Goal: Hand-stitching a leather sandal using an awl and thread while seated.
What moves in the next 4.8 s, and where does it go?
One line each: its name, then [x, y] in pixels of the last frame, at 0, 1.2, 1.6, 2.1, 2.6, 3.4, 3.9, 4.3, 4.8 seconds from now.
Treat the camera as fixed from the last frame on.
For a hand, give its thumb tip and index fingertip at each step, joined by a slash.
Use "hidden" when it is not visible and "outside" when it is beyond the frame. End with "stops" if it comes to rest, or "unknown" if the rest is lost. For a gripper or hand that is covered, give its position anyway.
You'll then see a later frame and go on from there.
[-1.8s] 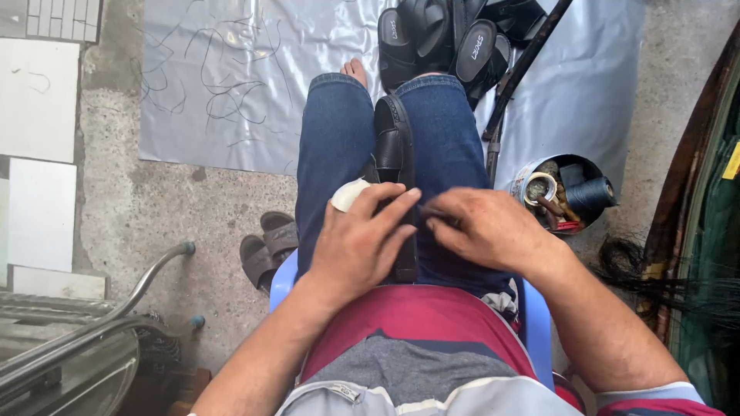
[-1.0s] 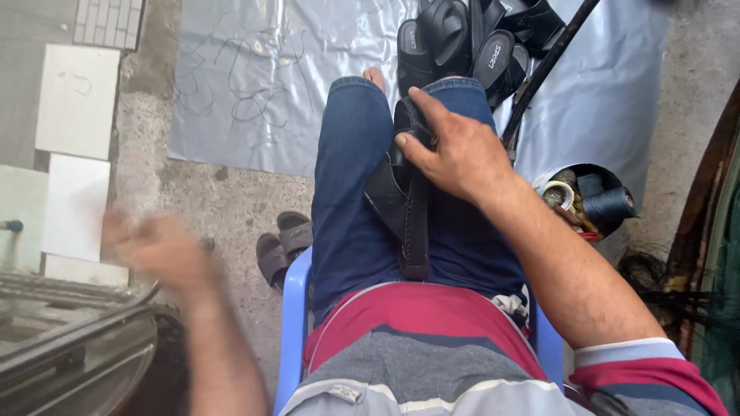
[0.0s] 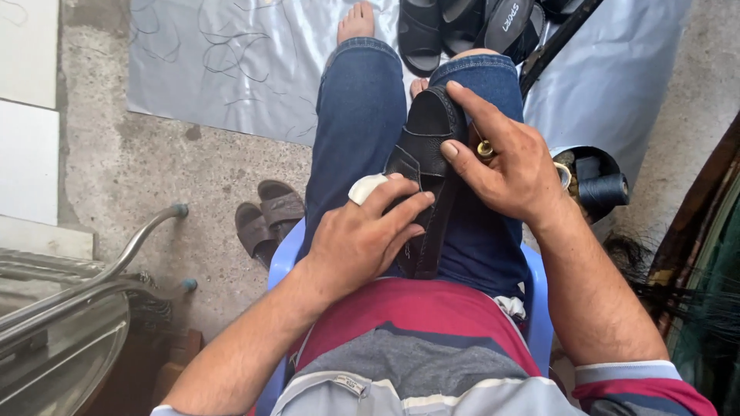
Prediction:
brass-handled stitching awl: [484, 148] [449, 193] [449, 194] [449, 193] [452, 191] [451, 190] [450, 191] [448, 189] [443, 190]
left hand: [420, 226]/[428, 196] [425, 208]/[430, 192] [427, 205]/[432, 193] [429, 205]/[433, 193] [433, 204]/[437, 197] [428, 198]/[432, 193] [428, 200]/[432, 196] [430, 200]/[436, 194] [397, 212]/[398, 215]
right hand: [448, 146]/[454, 86] [474, 206]/[455, 193] [476, 204]/[454, 192] [476, 203]/[454, 193] [476, 207]/[452, 188] [468, 199]/[455, 189] [468, 200]/[454, 190] [461, 195]/[451, 188] [465, 205]/[452, 194]

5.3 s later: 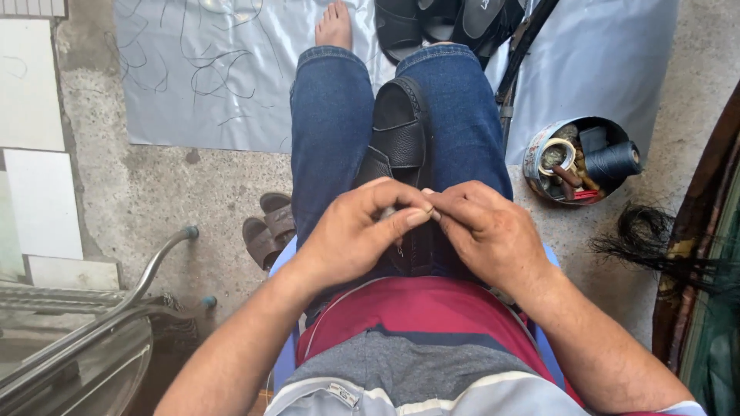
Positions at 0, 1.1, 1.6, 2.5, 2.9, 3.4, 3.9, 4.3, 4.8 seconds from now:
black leather sandal: [399, 165] [398, 166] [394, 172] [389, 178] [391, 175] [392, 174] [371, 187] stops
brass-handled stitching awl: hidden [454, 206] [466, 210] [458, 214] [468, 204] [468, 204] [459, 229] [424, 200] [414, 197]
black stitching thread: hidden [430, 204] [412, 209] [420, 202] [419, 198] [416, 199] [412, 229] hidden hidden
left hand: [421, 214]/[430, 210] [391, 200]/[395, 186] [384, 222]/[389, 193] [368, 234]/[365, 236] [342, 327]/[370, 337] [395, 204]/[401, 185] [410, 242]/[416, 227] [123, 214]/[93, 176] [402, 222]/[389, 200]
right hand: [435, 212]/[422, 201] [476, 224]/[450, 188] [430, 216]/[424, 214] [428, 206]/[425, 192] [435, 196]/[434, 190] [428, 193]/[426, 192] [408, 243]/[412, 239] [459, 220]/[428, 195] [446, 208]/[414, 192]

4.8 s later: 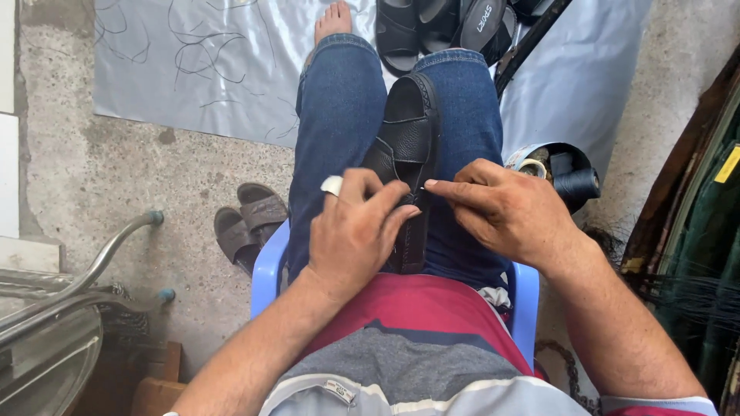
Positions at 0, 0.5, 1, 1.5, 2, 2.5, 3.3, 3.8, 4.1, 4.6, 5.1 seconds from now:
black leather sandal: [408, 168] [408, 167] [397, 161] [392, 156] [409, 163] [417, 157] [408, 162] [409, 162] [408, 161] [408, 158] [414, 153]
left hand: [416, 210]/[403, 189] [414, 207]/[409, 196] [420, 203]/[419, 194] [414, 198]/[416, 193] [377, 219]/[375, 219] [404, 186]/[401, 170] [401, 201]/[395, 191] [403, 201]/[398, 194] [411, 198]/[405, 195] [399, 190]/[391, 188] [411, 197]/[426, 180]
right hand: [456, 201]/[428, 184] [459, 200]/[431, 183] [465, 199]/[436, 184] [455, 197]/[437, 185] [446, 201]/[431, 191] [443, 203]/[433, 183] [461, 207]/[434, 187] [462, 202]/[434, 183] [456, 197]/[435, 178] [442, 194]/[432, 186] [451, 203]/[435, 190]

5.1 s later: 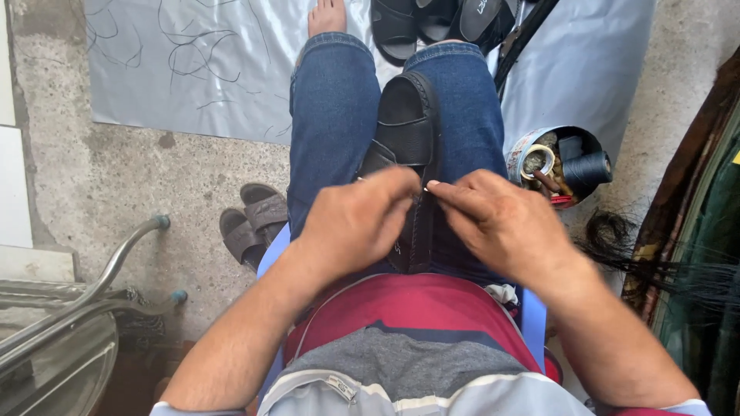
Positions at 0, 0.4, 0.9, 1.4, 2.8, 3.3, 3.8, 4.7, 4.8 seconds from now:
black leather sandal: [406, 159] [406, 165] [409, 162] [405, 166] [396, 169] [403, 167] [397, 174] [403, 179] [404, 178]
brass-handled stitching awl: [427, 190] [501, 202] [486, 197] [498, 222] [464, 221] [452, 203] [461, 200] [479, 195] [481, 195]
black stitching thread: hidden [414, 199] [433, 189] [434, 196] [411, 210] [400, 192] [438, 178] [426, 192] [427, 191]
left hand: [405, 204]/[421, 185] [400, 206]/[400, 181] [416, 191]/[411, 175] [397, 192]/[403, 179] [399, 222]/[400, 193] [392, 200]/[383, 173] [372, 228]/[362, 232] [401, 235]/[373, 180] [409, 230]/[382, 178]
right hand: [447, 207]/[431, 194] [460, 222]/[455, 180] [448, 197]/[445, 177] [480, 237]/[501, 232] [428, 220]/[418, 227] [424, 196]/[419, 186] [472, 172]/[474, 144] [445, 191]/[437, 185] [445, 192]/[437, 185]

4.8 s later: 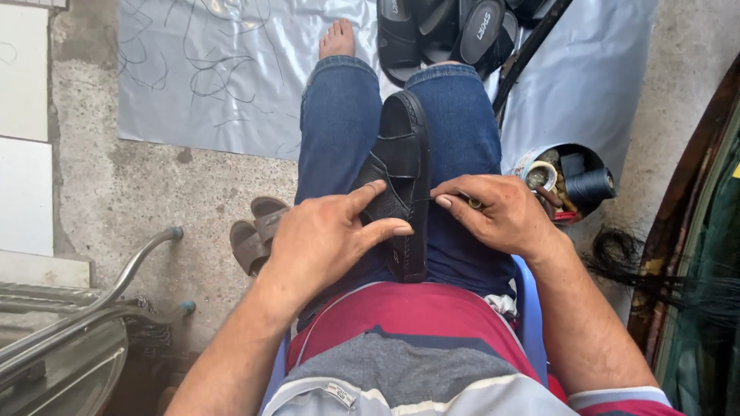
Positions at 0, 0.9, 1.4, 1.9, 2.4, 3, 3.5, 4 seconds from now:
brass-handled stitching awl: [474, 202] [490, 188] [424, 195] [421, 197] [423, 194] [430, 193] [428, 193] [420, 195]
left hand: [405, 233]/[381, 187] [271, 189]/[287, 169] [375, 205]/[362, 173] [412, 213]/[401, 205] [412, 211]/[409, 201] [422, 206]/[421, 197] [412, 204]/[415, 198] [379, 225]/[372, 227]
right hand: [440, 200]/[433, 194] [451, 201]/[438, 162] [456, 215]/[426, 192] [449, 208]/[423, 192] [454, 206]/[425, 189] [454, 208]/[433, 189] [451, 207]/[432, 194] [446, 210]/[427, 196]

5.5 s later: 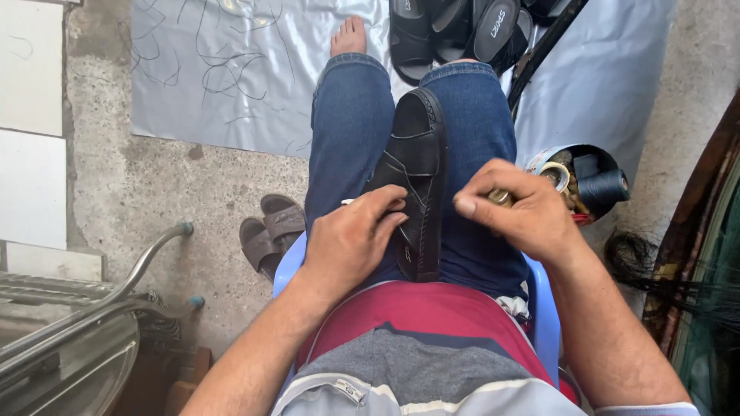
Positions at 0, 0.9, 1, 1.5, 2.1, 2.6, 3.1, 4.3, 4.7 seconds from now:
black leather sandal: [414, 180] [410, 183] [409, 184] [410, 182] [415, 176] [404, 181] [404, 181] [413, 170] [402, 165]
brass-handled stitching awl: [498, 198] [499, 194] [499, 194] [500, 192] [492, 204] [482, 236] [440, 187] stops
black stitching thread: [432, 208] [436, 201] [436, 200] [438, 196] [432, 195] [434, 230] hidden hidden hidden
left hand: [400, 216]/[404, 195] [392, 221]/[378, 227] [385, 228]/[371, 236] [379, 260]/[390, 272] [419, 199]/[415, 179] [424, 232]/[432, 208] [313, 198]/[285, 165] [432, 202]/[433, 195] [431, 200]/[434, 195]
right hand: [461, 202]/[464, 196] [708, 97]/[690, 80] [559, 145]/[551, 115] [465, 190]/[468, 186] [463, 193]/[451, 188] [444, 239]/[440, 228] [475, 207]/[444, 183] [468, 203]/[445, 180] [471, 196]/[445, 182]

